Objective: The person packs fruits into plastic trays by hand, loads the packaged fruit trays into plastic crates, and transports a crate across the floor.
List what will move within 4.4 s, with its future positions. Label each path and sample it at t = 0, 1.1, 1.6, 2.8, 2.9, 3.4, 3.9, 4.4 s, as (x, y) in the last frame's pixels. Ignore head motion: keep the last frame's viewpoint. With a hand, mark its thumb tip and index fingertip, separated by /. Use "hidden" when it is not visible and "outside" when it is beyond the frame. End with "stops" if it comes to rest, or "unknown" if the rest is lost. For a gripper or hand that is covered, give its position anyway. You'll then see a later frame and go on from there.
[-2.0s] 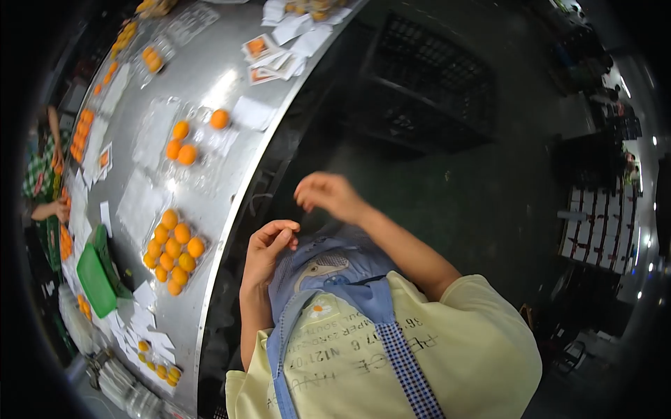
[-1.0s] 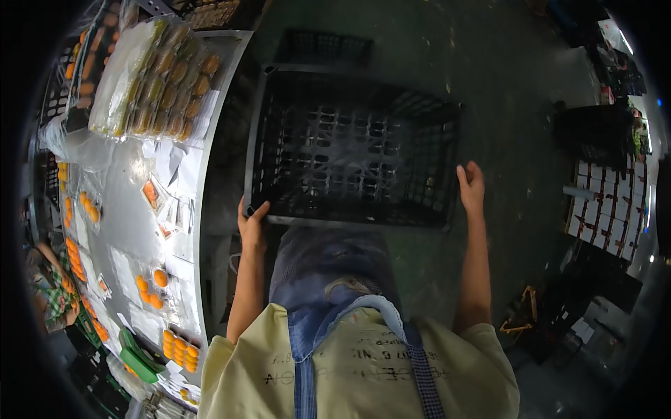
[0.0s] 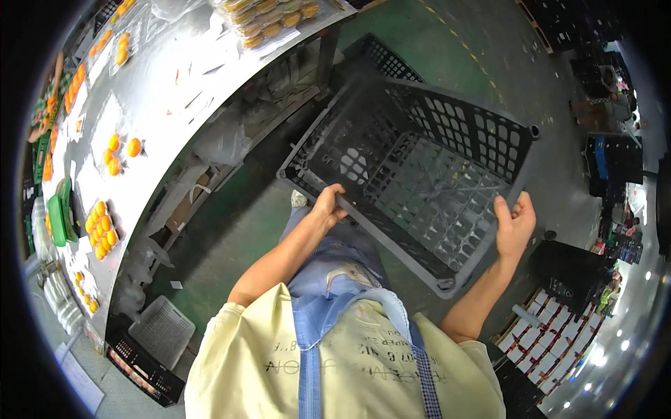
empty black plastic crate: (414, 180) (388, 163) (382, 155) (393, 166) (400, 167) (455, 154) (474, 230) (452, 248)
left hand: (345, 190)/(344, 190) (321, 183)/(326, 184) (314, 171)/(321, 177) (335, 191)/(341, 197) (336, 194)/(343, 200) (392, 185)/(377, 170) (457, 224)/(444, 199) (469, 248)/(465, 220)
right hand: (500, 196)/(512, 214) (398, 143)/(412, 163) (359, 122)/(373, 133) (389, 145)/(398, 153) (380, 143)/(389, 154) (527, 230)/(529, 238) (495, 308)/(503, 306) (449, 306)/(448, 306)

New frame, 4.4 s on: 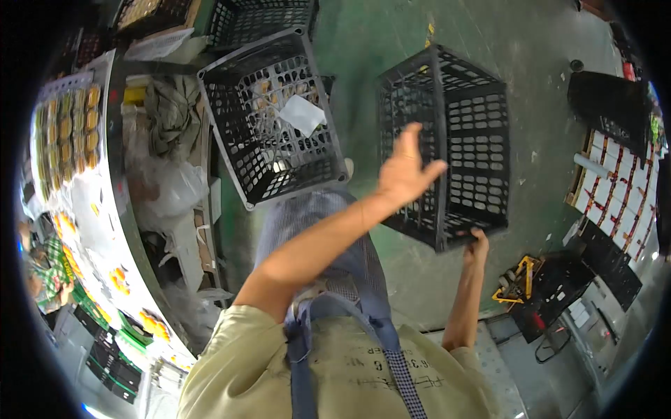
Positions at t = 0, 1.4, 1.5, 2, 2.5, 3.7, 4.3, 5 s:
empty black plastic crate: (446, 149) (393, 165) (385, 171) (373, 153) stops
black plastic crate with a white paper slip: (275, 118) (275, 129) (277, 136) (368, 202) (407, 221) (406, 202) (400, 182) (399, 179)
left hand: (440, 166)/(413, 124) (225, 189)/(228, 169) (228, 197)/(228, 176) (290, 239)/(295, 225) (343, 231)/(348, 243) (352, 231)/(362, 238) (301, 211)/(304, 210) (166, 211)/(168, 207)
right hand: (474, 231)/(473, 230) (388, 209)/(393, 215) (393, 206)/(400, 210) (420, 294)/(417, 278) (468, 225)/(461, 228) (397, 130)/(400, 137) (380, 180)/(386, 168) (281, 181)/(284, 173)

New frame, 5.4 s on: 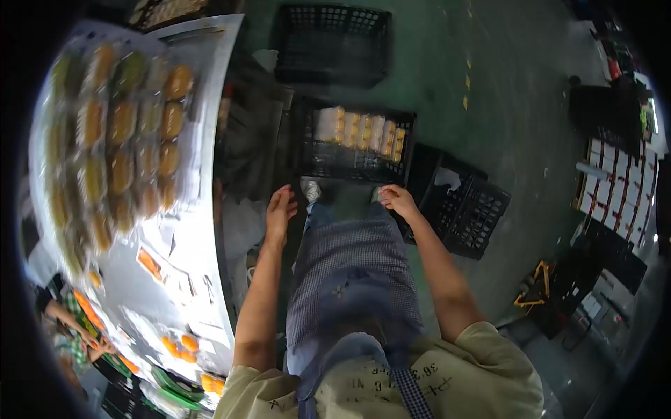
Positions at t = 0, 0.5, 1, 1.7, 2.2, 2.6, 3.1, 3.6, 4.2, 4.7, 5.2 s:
pair of clear trays of yellow-green citrus: (71, 147) (71, 147) (71, 147) (71, 147) (71, 147) (71, 147) (71, 147) (71, 147) (71, 147) (74, 144) (84, 166)
left hand: (286, 189)/(288, 186) (305, 144)/(300, 147) (329, 115)/(319, 119) (332, 117)/(338, 123) (339, 113)/(345, 120) (340, 116)/(339, 115) (342, 118)/(333, 119) (333, 136)/(323, 127) (153, 283)/(122, 299) unknown
right hand: (386, 194)/(383, 190) (401, 164)/(400, 165) (388, 149)/(390, 153) (400, 123)/(392, 127) (370, 138)/(373, 124) (363, 140)/(356, 128) (356, 147)/(355, 130) (350, 129)/(342, 119) (352, 107)/(348, 95) (77, 195)/(97, 157) (75, 213)/(129, 107)

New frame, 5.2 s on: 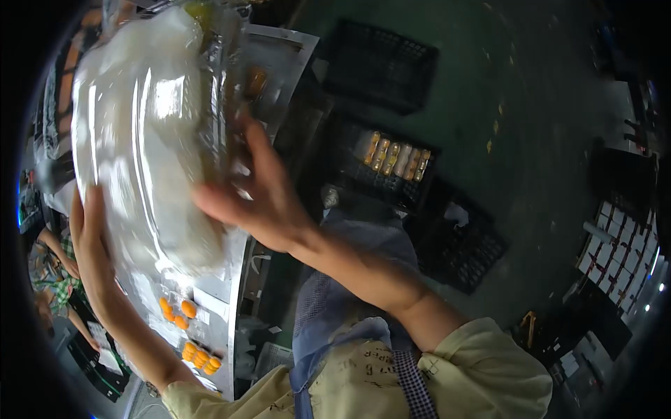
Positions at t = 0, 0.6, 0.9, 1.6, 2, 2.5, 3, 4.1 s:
pair of clear trays of yellow-green citrus: (157, 141) (376, 176) (362, 151) (357, 144) (358, 143) (361, 138) stops
left hand: (87, 189)/(88, 178) (361, 192)/(354, 192) (346, 165)/(347, 165) (348, 148)/(342, 143) (353, 145)/(344, 136) (358, 146)/(345, 135) (367, 151)/(350, 133) (337, 152)/(339, 161)
right hand: (195, 199)/(225, 113) (394, 181)/(404, 168) (363, 147)/(367, 141) (361, 166)/(367, 168) (355, 159)/(361, 167) (367, 144)/(370, 144) (365, 168)/(362, 169) (389, 170)/(380, 169)

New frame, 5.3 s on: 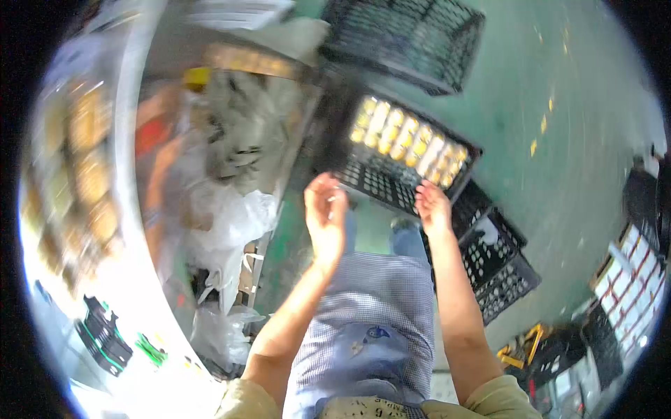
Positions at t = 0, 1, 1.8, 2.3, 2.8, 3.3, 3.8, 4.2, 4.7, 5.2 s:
pair of clear trays of orange and green citrus: (50, 189) (50, 184) (113, 319) (405, 257) (425, 197) (418, 194) (403, 181) (399, 177) (400, 185) (413, 190)
right hand: (428, 185)/(425, 182) (44, 273)/(60, 211) outside/(205, 299) (427, 290)/(448, 245) (425, 216)/(433, 183) (403, 185)/(409, 172) (393, 184)/(390, 171) (416, 193)/(422, 180) (416, 194)/(419, 184) (436, 197)/(435, 194)

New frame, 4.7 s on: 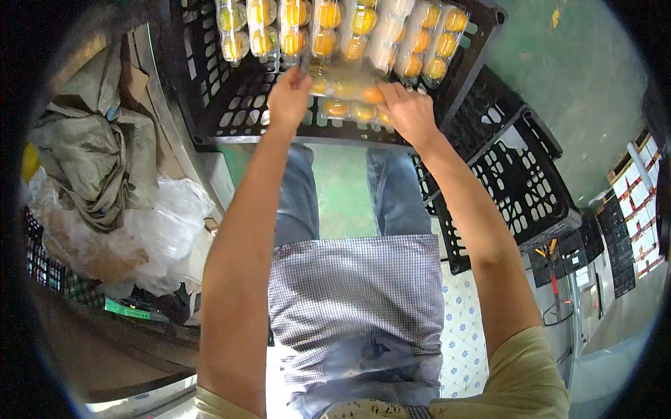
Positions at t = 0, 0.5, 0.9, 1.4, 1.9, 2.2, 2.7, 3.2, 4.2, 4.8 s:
pair of clear trays of orange and green citrus: (348, 94) (375, 99) (380, 99) stops
clear plastic tray of oranges: hidden hidden hidden hidden hidden hidden hidden hidden (275, 115) (287, 88)
left hand: (308, 77)/(298, 68) (350, 81)/(321, 74) (364, 81)/(325, 65) unknown
right hand: (381, 105)/(383, 86) (421, 107)/(419, 102) (417, 104)/(416, 93) (370, 177)/(370, 157) unknown

